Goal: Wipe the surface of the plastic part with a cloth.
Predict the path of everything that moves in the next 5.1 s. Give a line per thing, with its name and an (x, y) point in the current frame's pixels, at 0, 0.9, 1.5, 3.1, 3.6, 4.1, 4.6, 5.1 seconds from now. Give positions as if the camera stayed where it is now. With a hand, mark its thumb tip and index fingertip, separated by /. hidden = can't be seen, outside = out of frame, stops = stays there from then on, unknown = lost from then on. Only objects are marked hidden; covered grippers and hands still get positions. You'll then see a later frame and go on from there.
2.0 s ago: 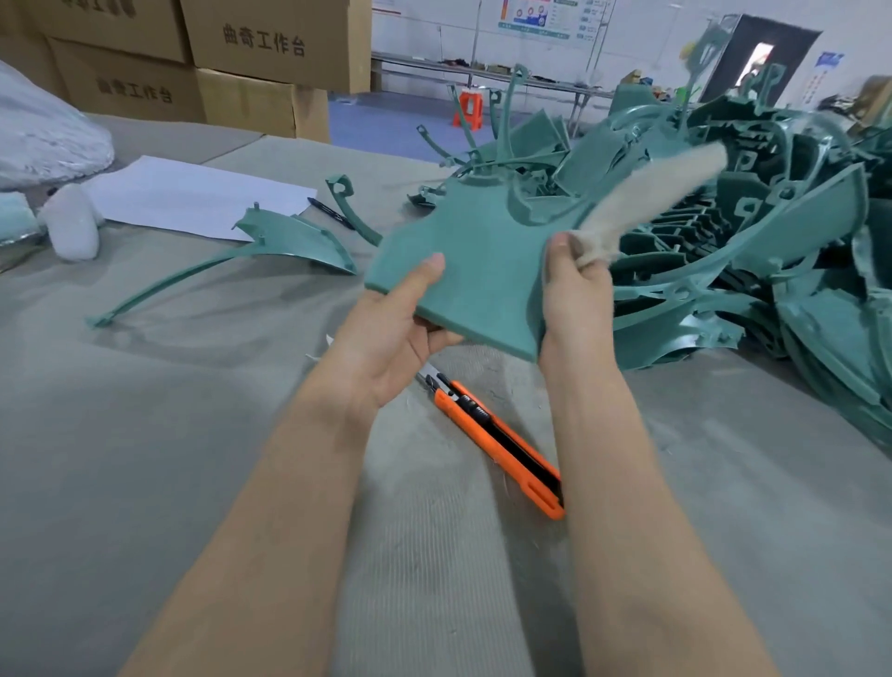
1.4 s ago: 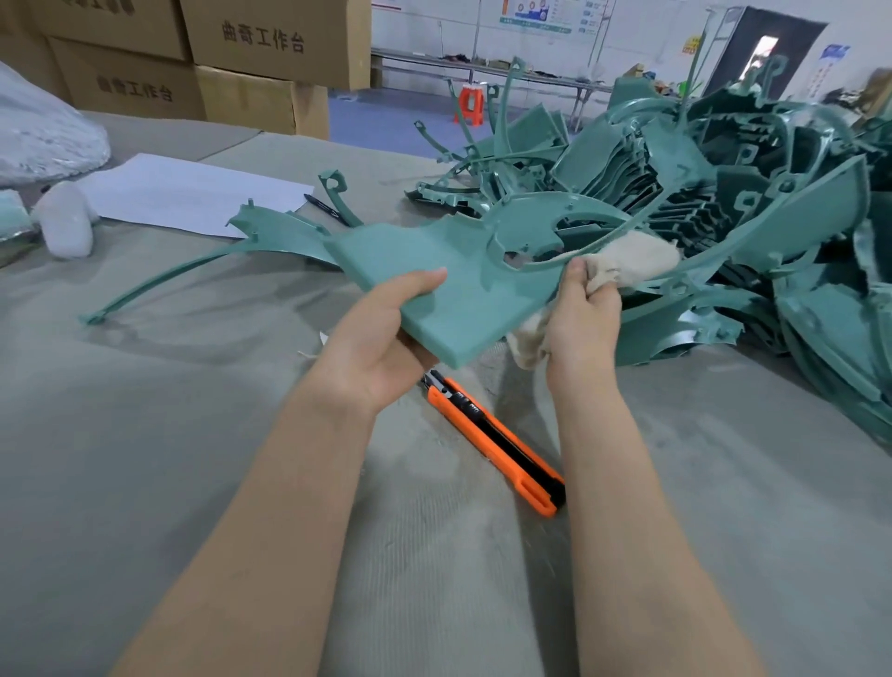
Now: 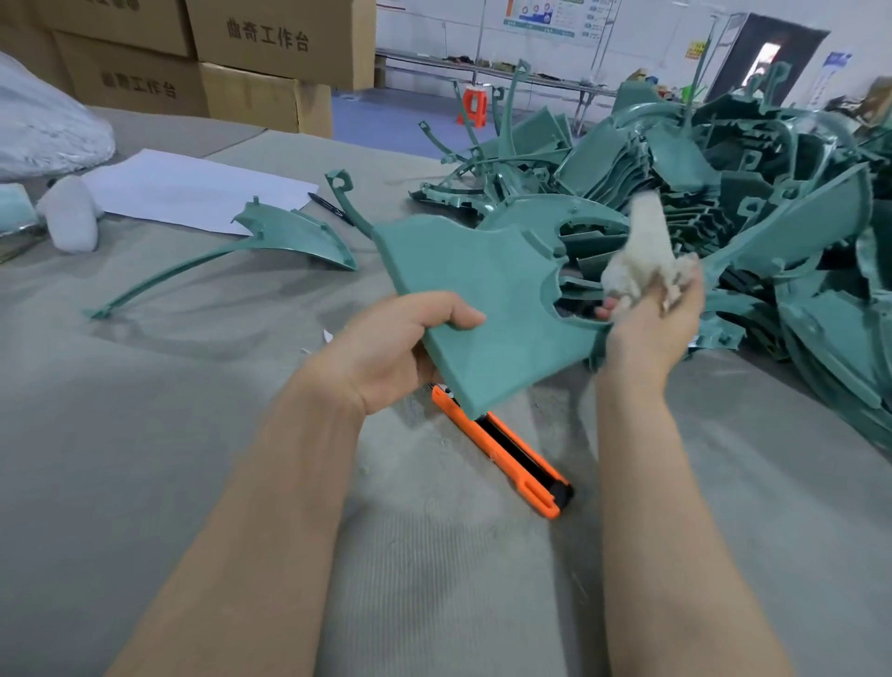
green plastic part with long curved arm: (481, 310) (439, 324) (428, 333) (428, 319) (433, 280) (440, 268) (483, 304) (471, 295)
off-white cloth: (647, 262) (646, 291) (588, 309) (633, 308) (600, 274) (555, 227) (551, 261) (534, 275)
left hand: (472, 321)/(492, 297) (398, 296)/(404, 292) (394, 298)/(401, 295) (400, 284)/(412, 278) (408, 250)/(417, 229) (438, 251)/(445, 239) (494, 282)/(501, 274) (463, 255)/(473, 261)
right hand: (659, 276)/(683, 251) (722, 311)/(694, 297) (679, 281)/(644, 298) (683, 280)/(648, 279) unknown

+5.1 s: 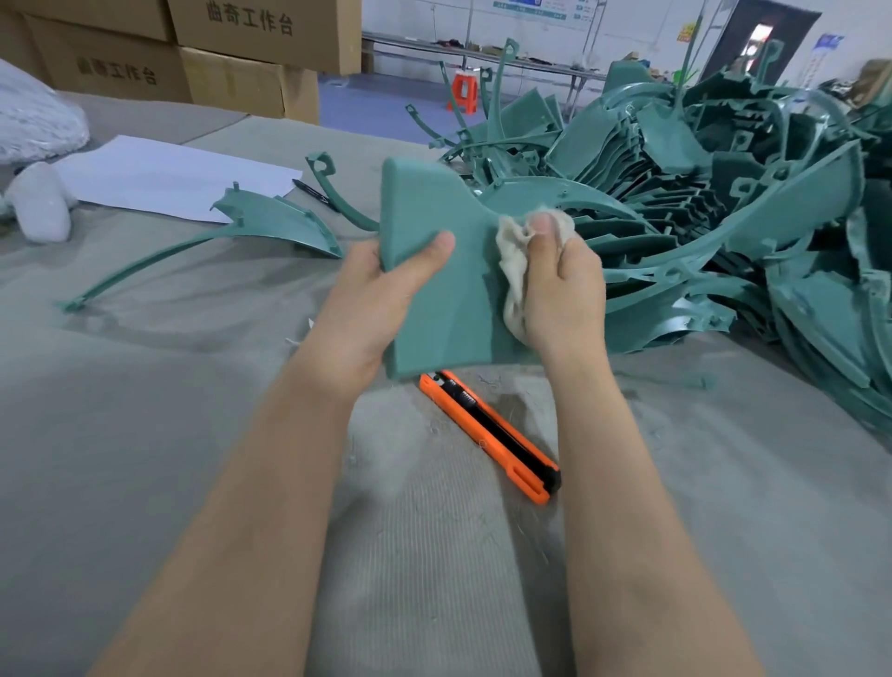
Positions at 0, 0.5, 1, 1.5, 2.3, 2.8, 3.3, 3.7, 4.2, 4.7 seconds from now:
green plastic part with long curved arm: (457, 279) (456, 277) (459, 263) (463, 253) (389, 192) (384, 210) (435, 266) (452, 279) (442, 317) (404, 297)
off-white cloth: (523, 258) (566, 262) (534, 242) (529, 249) (488, 205) (481, 215) (561, 204) (589, 231) (650, 272) (616, 260)
left hand: (448, 238)/(458, 244) (444, 233)/(456, 236) (459, 220)/(477, 237) (456, 213)/(476, 230) (381, 185)/(412, 191) (343, 192)/(426, 194) (396, 235)/(422, 234) (426, 265)/(430, 244) (407, 292)/(412, 273) (369, 260)/(372, 259)
right hand: (534, 218)/(514, 253) (617, 227)/(564, 248) (536, 229)/(531, 247) (538, 232)/(523, 222) (400, 242)/(423, 199) (431, 273)/(424, 224) (525, 239)/(579, 202) (577, 245)/(639, 226) (656, 276)/(648, 263) (635, 243)/(613, 246)

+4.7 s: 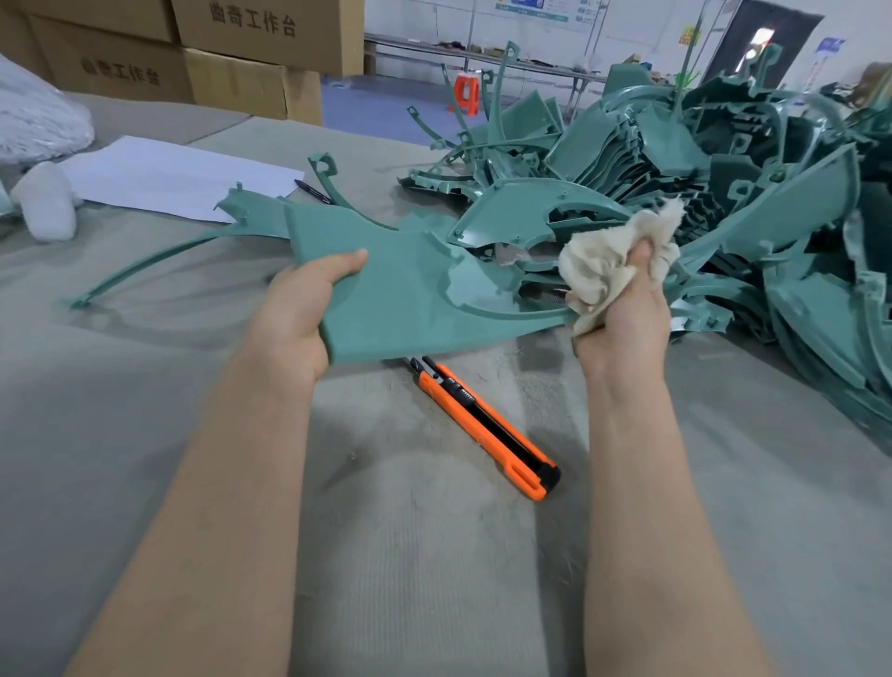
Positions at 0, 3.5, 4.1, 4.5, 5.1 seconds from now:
green plastic part with long curved arm: (404, 296) (360, 211) (446, 249) (507, 216) (447, 257)
off-white cloth: (613, 261) (450, 248) (499, 269) (525, 242) (568, 251)
left hand: (370, 259)/(374, 258) (349, 202)/(339, 189) (451, 254)/(463, 245) (467, 267)/(499, 361) (423, 229)/(435, 194)
right hand: (632, 244)/(610, 247) (428, 280)/(418, 309) (539, 176)/(524, 221) (597, 111)/(571, 173) (644, 174)/(606, 195)

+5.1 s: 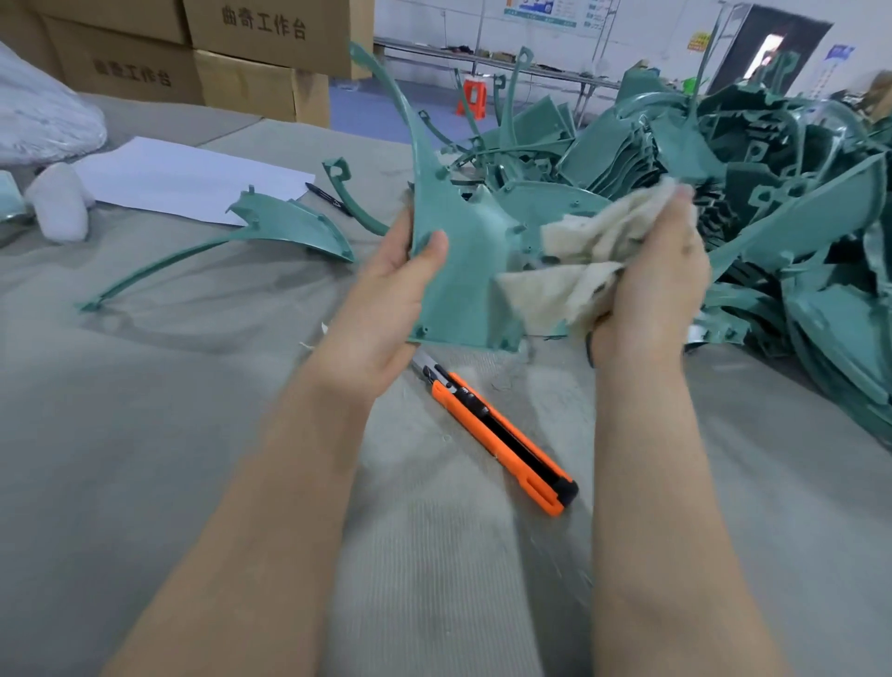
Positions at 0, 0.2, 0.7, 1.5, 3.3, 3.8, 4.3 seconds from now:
green plastic part with long curved arm: (467, 265) (487, 256) (467, 243) (447, 240) (441, 426) (424, 427) (447, 261)
off-white cloth: (592, 261) (434, 207) (424, 233) (369, 303) (563, 271) (589, 239) (630, 187)
left hand: (444, 237)/(455, 201) (387, 197)/(446, 197) (374, 185)/(442, 212) (333, 184)/(419, 232) (473, 288)/(500, 309) (471, 293)/(507, 323) (383, 201)/(399, 181)
right hand: (674, 183)/(634, 205) (406, 230)/(411, 200) (393, 269)/(387, 217) (368, 288)/(347, 319) (613, 228)/(575, 234) unknown

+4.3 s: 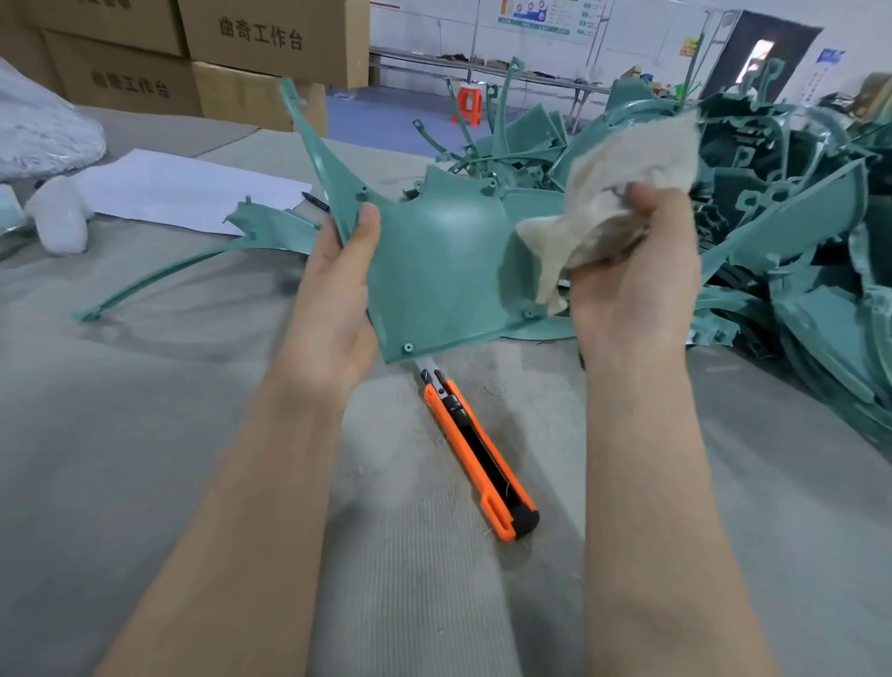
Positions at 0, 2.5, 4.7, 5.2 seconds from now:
green plastic part with long curved arm: (439, 268) (498, 298) hidden hidden
off-white cloth: (613, 195) hidden (568, 284) (499, 284)
left hand: (376, 211)/(391, 191) (439, 206)/(535, 229) (575, 321)/(560, 275) (546, 290)/(502, 251)
right hand: (602, 194)/(611, 203) (527, 215)/(516, 254) unknown

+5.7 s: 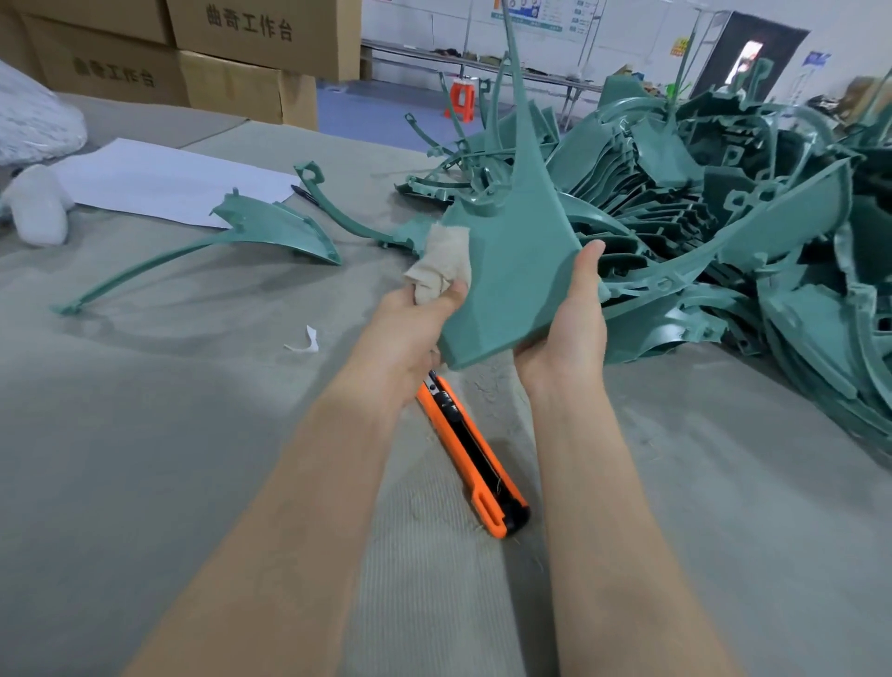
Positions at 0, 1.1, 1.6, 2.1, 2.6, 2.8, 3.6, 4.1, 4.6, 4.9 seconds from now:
green plastic part with long curved arm: (509, 265) (545, 261) (559, 256) (563, 255) (516, 243) (491, 237) (481, 249) (487, 256) (450, 262) (462, 262)
off-white cloth: (442, 265) (486, 310) (451, 304) (461, 280) (432, 278) (402, 286) (381, 284) (394, 289) (373, 247) (389, 253)
left hand: (467, 277)/(473, 276) (489, 295)/(501, 302) (424, 269)/(453, 286) (412, 255)/(457, 249) (430, 257)/(449, 282) (387, 256)/(421, 287) (390, 267)/(415, 276) (398, 270)/(420, 285) (385, 224)/(456, 228) (393, 234)/(451, 243)
right hand: (587, 239)/(540, 250) (590, 262)/(587, 259) (603, 262)/(595, 263) (603, 259)/(594, 260) (548, 241)/(542, 239) (527, 228)/(522, 224) (511, 243)/(506, 239) (521, 245)/(519, 245) (482, 251)/(463, 259) (467, 275)/(457, 271)

